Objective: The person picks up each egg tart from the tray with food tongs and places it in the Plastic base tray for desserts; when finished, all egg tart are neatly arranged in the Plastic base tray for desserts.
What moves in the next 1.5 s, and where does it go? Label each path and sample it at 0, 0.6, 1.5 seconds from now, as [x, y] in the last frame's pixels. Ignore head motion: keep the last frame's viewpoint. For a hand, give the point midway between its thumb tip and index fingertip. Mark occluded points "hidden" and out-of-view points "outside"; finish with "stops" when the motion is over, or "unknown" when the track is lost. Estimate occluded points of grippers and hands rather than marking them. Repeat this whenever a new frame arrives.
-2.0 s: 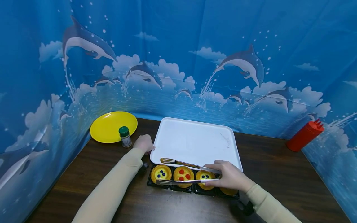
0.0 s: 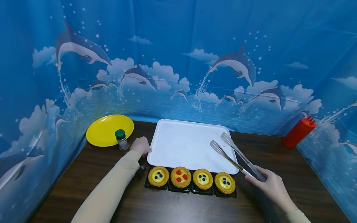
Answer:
metal food tongs: [238, 158] [256, 155] [258, 156]
right hand: [246, 171] [261, 167] [262, 168]

